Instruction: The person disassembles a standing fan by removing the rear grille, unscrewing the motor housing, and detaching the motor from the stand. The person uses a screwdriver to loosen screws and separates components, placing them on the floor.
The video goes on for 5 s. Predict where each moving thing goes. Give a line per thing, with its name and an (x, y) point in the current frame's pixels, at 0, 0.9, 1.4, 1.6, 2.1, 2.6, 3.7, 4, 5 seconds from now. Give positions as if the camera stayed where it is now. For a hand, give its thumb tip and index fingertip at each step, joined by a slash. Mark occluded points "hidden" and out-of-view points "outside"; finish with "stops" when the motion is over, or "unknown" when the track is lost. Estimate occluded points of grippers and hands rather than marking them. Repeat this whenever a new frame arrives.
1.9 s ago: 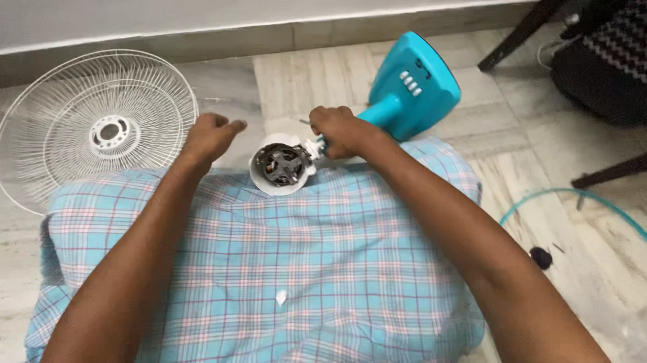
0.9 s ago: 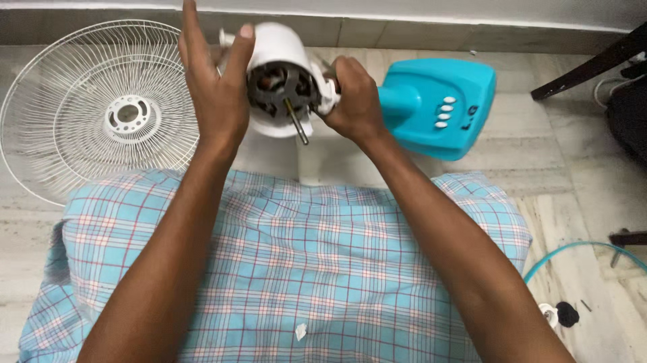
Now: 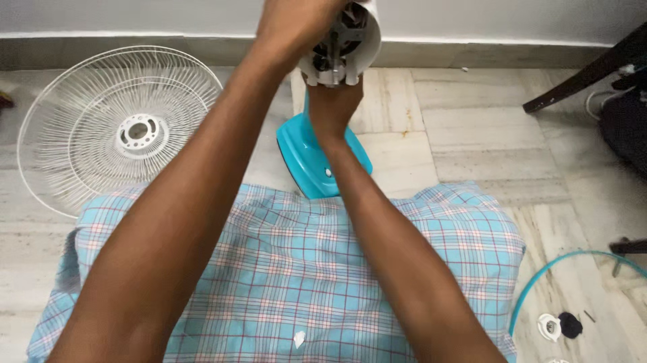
teal fan stand with motor: (308, 141) (321, 120) (320, 117) (322, 127) (323, 132) (326, 125) (326, 122) (327, 122) (331, 122)
white plastic motor housing: (344, 35) (339, 15) (338, 8) (347, 6) (357, 4) outside outside outside outside
green screwdriver: hidden (363, 81) (364, 90) (362, 90) (382, 74) (408, 54) (412, 43) (400, 58) (391, 64)
right hand: (304, 65)/(334, 47) (378, 60)/(344, 43) (330, 108)/(345, 72) (325, 110)/(347, 70) (326, 106)/(350, 85) (389, 51)/(388, 61) (385, 39)/(389, 58) (386, 40)/(373, 49) (399, 47)/(369, 42)

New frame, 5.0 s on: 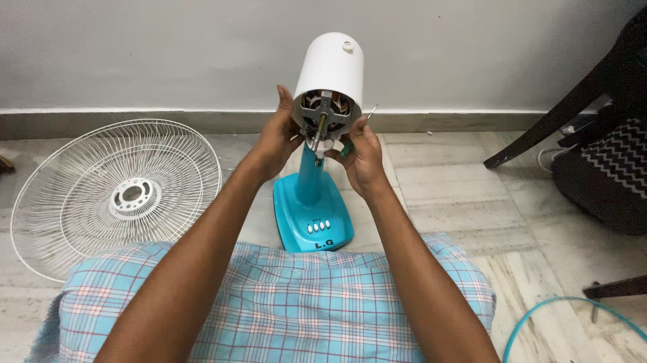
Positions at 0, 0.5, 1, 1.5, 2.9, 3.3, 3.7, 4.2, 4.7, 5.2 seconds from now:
white plastic motor housing: (330, 81) (333, 87) (330, 86) (332, 84) (335, 91) (337, 88) (337, 85) (324, 80) (322, 81) (316, 76)
green screwdriver: (358, 131) (363, 135) (370, 132) (373, 131) (375, 137) (375, 136) (375, 133) (359, 135) (336, 156) (329, 158)
left hand: (282, 92)/(312, 103) (345, 52)/(317, 43) (345, 48)/(336, 57) (345, 44)/(328, 56) (351, 46)/(345, 47) (348, 47)/(343, 43) (343, 46)/(335, 70) (330, 38)/(334, 63) (329, 40)/(331, 68) (323, 32)/(330, 58)
right hand: (362, 118)/(339, 114) (366, 122)/(344, 120) (357, 128)/(359, 130) (358, 125)/(357, 129) (359, 134)/(361, 134) (360, 129)/(361, 135) (361, 127)/(360, 134) (326, 141)/(338, 129) (305, 161)/(323, 134) (301, 165)/(315, 139)

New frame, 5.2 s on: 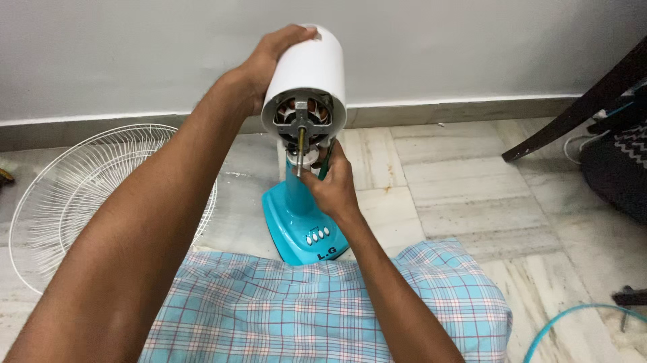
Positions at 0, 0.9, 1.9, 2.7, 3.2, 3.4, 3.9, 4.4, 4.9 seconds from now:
white plastic motor housing: (306, 76) (273, 25) outside outside outside (634, 305) (553, 267) (555, 265) (558, 274)
green screwdriver: (326, 163) (350, 152) (499, 89) outside outside outside outside outside outside
left hand: (310, 26)/(322, 54) outside/(204, 5) (492, 32)/outside outside/(638, 150) outside/(642, 261) outside/(596, 256) (563, 293)/(532, 227) (546, 292)/(529, 229) (540, 235)/(534, 181)
right hand: (295, 172)/(309, 143) (341, 157)/(344, 150) (516, 34)/(483, 61) outside outside outside/(640, 343) (564, 293)/(550, 302) (562, 284)/(553, 295) (633, 260)/(624, 257)

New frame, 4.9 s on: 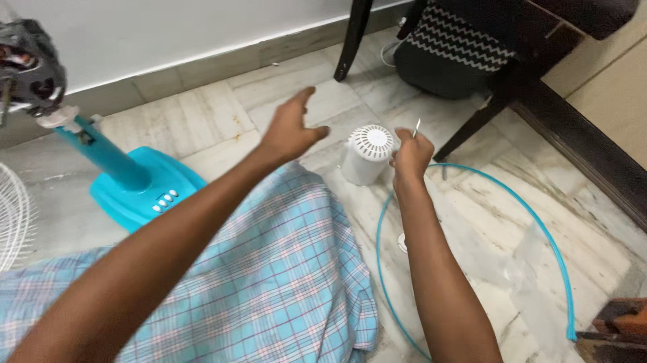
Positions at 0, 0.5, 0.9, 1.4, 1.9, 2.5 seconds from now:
teal fan stand with motor: (106, 156) (106, 156) (100, 162) (119, 161) (117, 163) (108, 166)
green screwdriver: (416, 131) (205, 108) (129, 127) hidden hidden hidden
left hand: (326, 131)/(310, 87) (101, 171)/(80, 156) (82, 127)/outside (101, 101)/(87, 89) (74, 96)/(54, 88) (63, 95)/(27, 82)
right hand: (397, 131)/(394, 131) (174, 127)/(191, 123) (100, 166)/(114, 135) (108, 163)/(110, 148) (105, 154)/(116, 144) (94, 148)/(108, 137)

